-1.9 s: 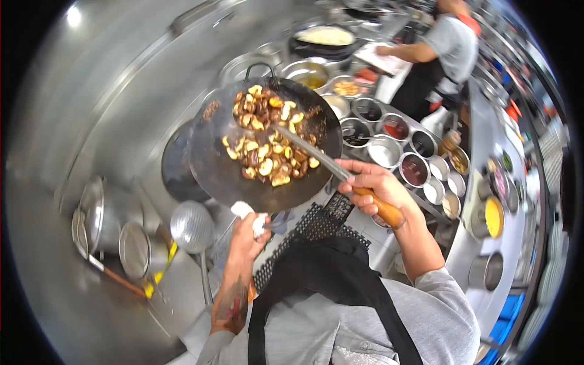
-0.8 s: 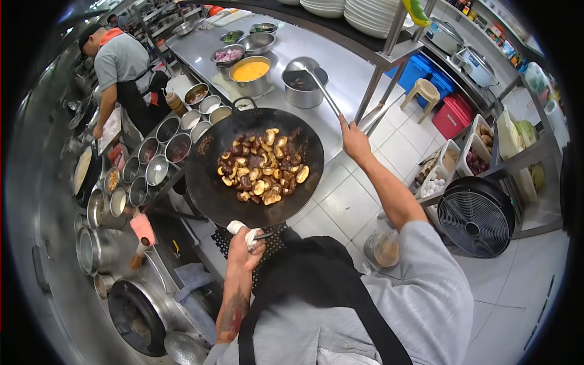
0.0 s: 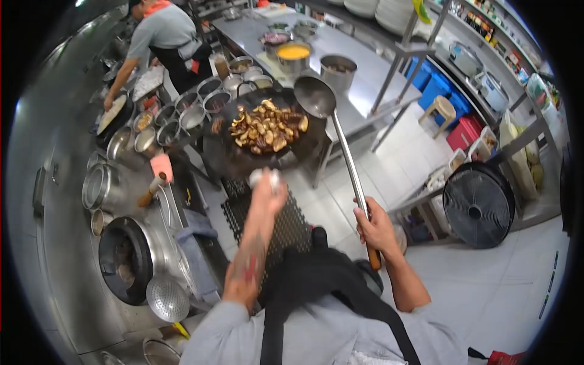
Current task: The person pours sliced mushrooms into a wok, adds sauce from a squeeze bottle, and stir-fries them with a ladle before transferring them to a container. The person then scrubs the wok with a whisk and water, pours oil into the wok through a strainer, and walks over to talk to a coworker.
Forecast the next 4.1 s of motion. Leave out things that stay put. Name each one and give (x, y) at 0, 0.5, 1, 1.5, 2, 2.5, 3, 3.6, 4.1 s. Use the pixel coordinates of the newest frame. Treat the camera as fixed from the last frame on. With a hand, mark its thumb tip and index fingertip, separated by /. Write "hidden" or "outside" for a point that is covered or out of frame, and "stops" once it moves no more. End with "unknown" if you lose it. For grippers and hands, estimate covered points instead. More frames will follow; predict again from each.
black wok: (265, 132) (261, 130) (285, 166) (298, 103) (285, 123) (266, 164) (252, 133) (284, 180) (293, 90)
steel ladle with wooden handle: (345, 153) (336, 138) (329, 174) (363, 70) (365, 91) (334, 184) (327, 142) (315, 188) (365, 90)
small white cloth: (265, 179) (273, 200) (269, 216) (279, 154) (270, 169) (264, 213) (253, 184) (265, 224) (271, 136)
sliced mushrooms: (267, 127) (254, 124) (292, 168) (304, 112) (291, 129) (277, 171) (253, 125) (287, 177) (307, 95)
left hand: (268, 176)/(275, 176) (282, 196)/(279, 195) (274, 211)/(279, 214) (283, 151)/(287, 153) (273, 166)/(280, 170) (264, 201)/(272, 205) (260, 178)/(263, 181) (270, 218)/(276, 225) (273, 132)/(281, 138)
right hand: (357, 211)/(355, 205) (347, 164)/(348, 150) (348, 177)/(349, 181) (367, 82)/(368, 81) (375, 122)/(376, 106) (350, 221)/(351, 206) (338, 174)/(340, 156) (329, 188)/(328, 192) (367, 108)/(370, 101)

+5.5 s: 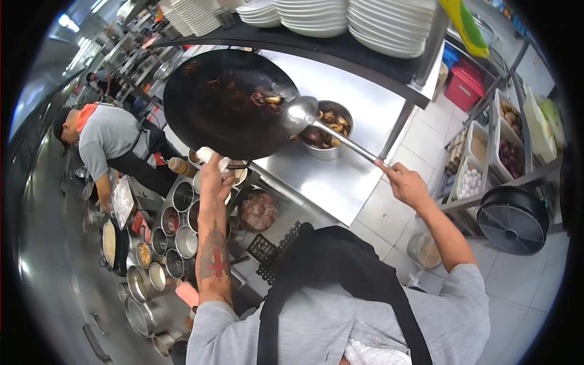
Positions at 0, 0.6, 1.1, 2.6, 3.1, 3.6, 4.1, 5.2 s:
black wok: (232, 104) (242, 114) (228, 111) (192, 295) (194, 281) (173, 301) outside outside
steel ladle with wooden handle: (345, 141) (276, 105) (371, 138) (296, 76) (300, 99) (348, 139) (170, 302) (150, 354)
small white cloth: (214, 159) (216, 174) (206, 165) (219, 346) (219, 334) (200, 355) outside (221, 361)
left hand: (218, 152)/(223, 158) (219, 169)/(225, 174) (206, 158)/(213, 165) (209, 342)/(216, 341) (209, 328)/(215, 326) (194, 349)/(201, 351) outside (217, 362)/(216, 356)
right hand: (394, 177)/(379, 161) (312, 141)/(301, 119) (413, 176)/(403, 161) (313, 82)/(314, 86) (315, 99)/(312, 104) (375, 185)/(373, 160) (214, 321)/(223, 318) (152, 350)/(154, 350)

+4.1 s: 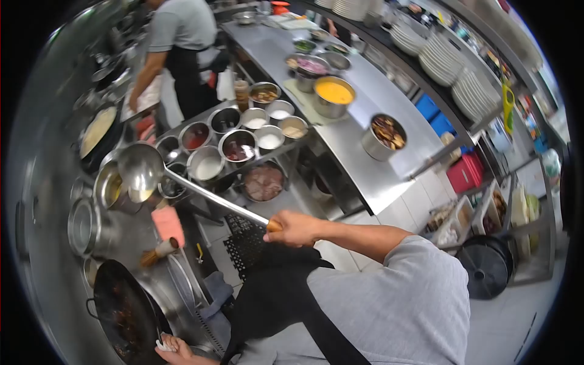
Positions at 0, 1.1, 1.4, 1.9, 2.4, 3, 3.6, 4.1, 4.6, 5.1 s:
black wok: (126, 315) (130, 326) stops
steel ladle with wooden handle: (208, 194) (82, 275) (68, 243) (74, 247) (97, 286) (77, 219) (80, 265) (91, 269) (80, 226) (80, 270)
small white cloth: (165, 346) (187, 317) (200, 327) (163, 335) (157, 332) (193, 335) (184, 337) (189, 344) (206, 345) (155, 330)
left hand: (154, 345)/(161, 343) (182, 317)/(181, 308) (197, 327)/(193, 320) (157, 341)/(155, 328) (153, 331)/(153, 327) (191, 336)/(187, 330) (182, 338)/(177, 330) (184, 349)/(182, 339) (201, 352)/(199, 342) (148, 332)/(149, 323)
right hand: (266, 239)/(277, 239) (88, 270)/(90, 271) (82, 228)/(81, 225) (79, 236)/(82, 242) (115, 266)/(118, 267) (89, 218)/(90, 214) (84, 252)/(85, 260) (101, 258)/(100, 251) (84, 222)/(84, 223) (80, 250)/(84, 263)

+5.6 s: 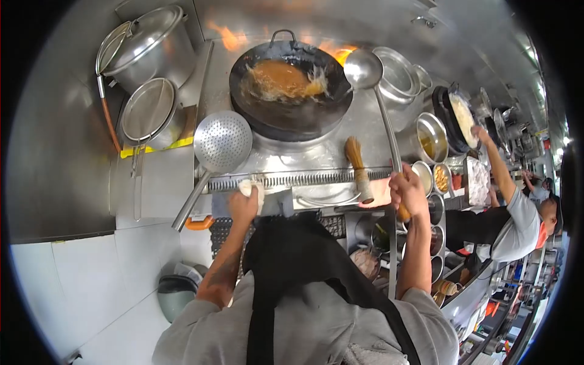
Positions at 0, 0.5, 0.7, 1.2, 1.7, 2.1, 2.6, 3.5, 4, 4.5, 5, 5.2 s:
steel ladle with wooden handle: (387, 128) (311, 116) (295, 96) (271, 112) (268, 122) (271, 122) (277, 118) (260, 92) (287, 92) (376, 179) (380, 172) (381, 169)
bamboo wok whisk: (359, 170) (359, 170) (361, 167) (343, 77) (311, 70) (312, 82) (324, 70) (462, 37) (433, 109) (429, 185) (386, 114) (348, 124)
left hand: (257, 188)/(254, 191) (326, 146)/(340, 161) (299, 116)/(309, 122) (262, 138)/(255, 136) (250, 141)/(252, 147) (253, 143)/(255, 147) (264, 137)/(258, 136) (228, 142)/(219, 144) (265, 177)/(261, 186) (381, 219)/(375, 224) (255, 196)/(238, 199) (258, 198)/(242, 200)
right hand: (393, 173)/(393, 172) (343, 133)/(340, 139) (362, 174)/(366, 170) (355, 106)/(359, 93) (320, 86)/(320, 85) (325, 88)/(325, 89) (338, 89)/(338, 88) (471, 79)/(485, 62) (440, 164)/(451, 144) (427, 214)/(438, 202) (384, 165)/(399, 142) (358, 163)/(365, 134)

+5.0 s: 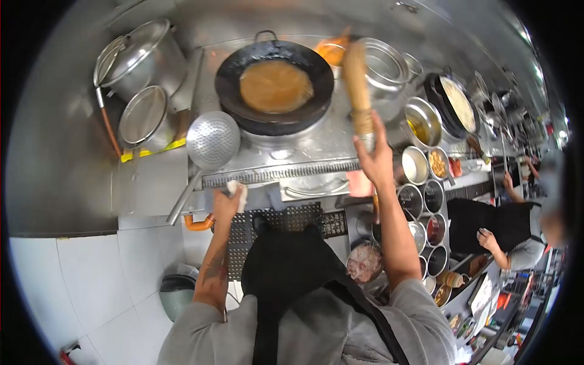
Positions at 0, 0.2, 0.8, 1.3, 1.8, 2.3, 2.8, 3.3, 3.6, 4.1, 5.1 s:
black wok: (274, 85) (274, 85) (274, 83) (273, 82) (260, 79) (258, 78) (258, 75) (258, 75) (259, 77) (262, 81) (286, 87)
small white cloth: (237, 193) (240, 191) (272, 135) (271, 123) (245, 117) (246, 118) (244, 117) (246, 118) (242, 119) (207, 86) (264, 129)
bamboo wok whisk: (359, 94) (324, 109) (250, 58) (262, 97) (278, 82) (285, 57) (244, 89) (281, 98) (239, 73) (304, 108) (354, 157)
left hand: (241, 188)/(226, 192) (245, 190)/(231, 193) (271, 121)/(280, 126) (279, 113)/(283, 118) (253, 111)/(254, 116) (252, 111)/(255, 116) (252, 110)/(255, 115) (253, 110)/(255, 115) (249, 114)/(250, 118) (220, 88)/(217, 93) (271, 120)/(274, 124)
right hand: (358, 144)/(372, 119) (333, 145)/(338, 116) (253, 74)/(259, 75) (267, 86)/(269, 86) (283, 82)/(286, 79) (279, 77)/(284, 75) (254, 92)/(255, 91) (289, 101)/(289, 97) (251, 86)/(254, 88) (319, 127)/(320, 121) (361, 175)/(364, 169)

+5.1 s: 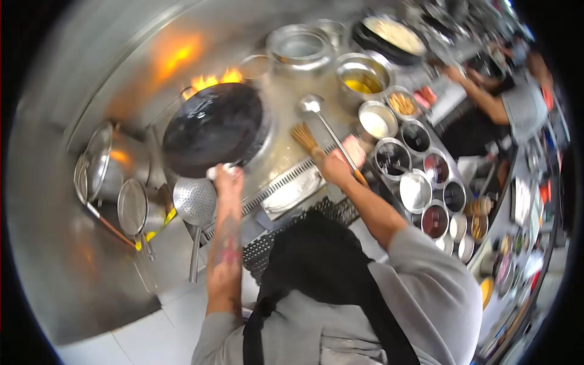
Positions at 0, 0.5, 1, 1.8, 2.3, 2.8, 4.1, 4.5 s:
steel ladle with wooden handle: (334, 138) (326, 80) (305, 51) (281, 94) (300, 109) (270, 135) (343, 160) (343, 160)
small white cloth: (220, 172) (236, 190) (235, 202) (225, 165) (217, 169) (176, 196) (225, 199) (226, 172)
bamboo wok whisk: (312, 148) (310, 150) (310, 150) (310, 150) (310, 150) (310, 150) (312, 145) (213, 80)
left hand: (218, 163)/(223, 164) (232, 181)/(243, 180) (229, 196)/(239, 188) (219, 154)/(228, 154) (217, 160)/(222, 162) (187, 200)/(173, 196) (219, 192)/(229, 189) (215, 164)/(230, 163)
right hand: (323, 162)/(324, 154) (335, 113)/(338, 118) (306, 53)/(312, 53) (309, 151)/(309, 147) (332, 164)/(330, 163) (316, 183)/(317, 176) (317, 164)/(318, 156) (231, 108)/(227, 90)

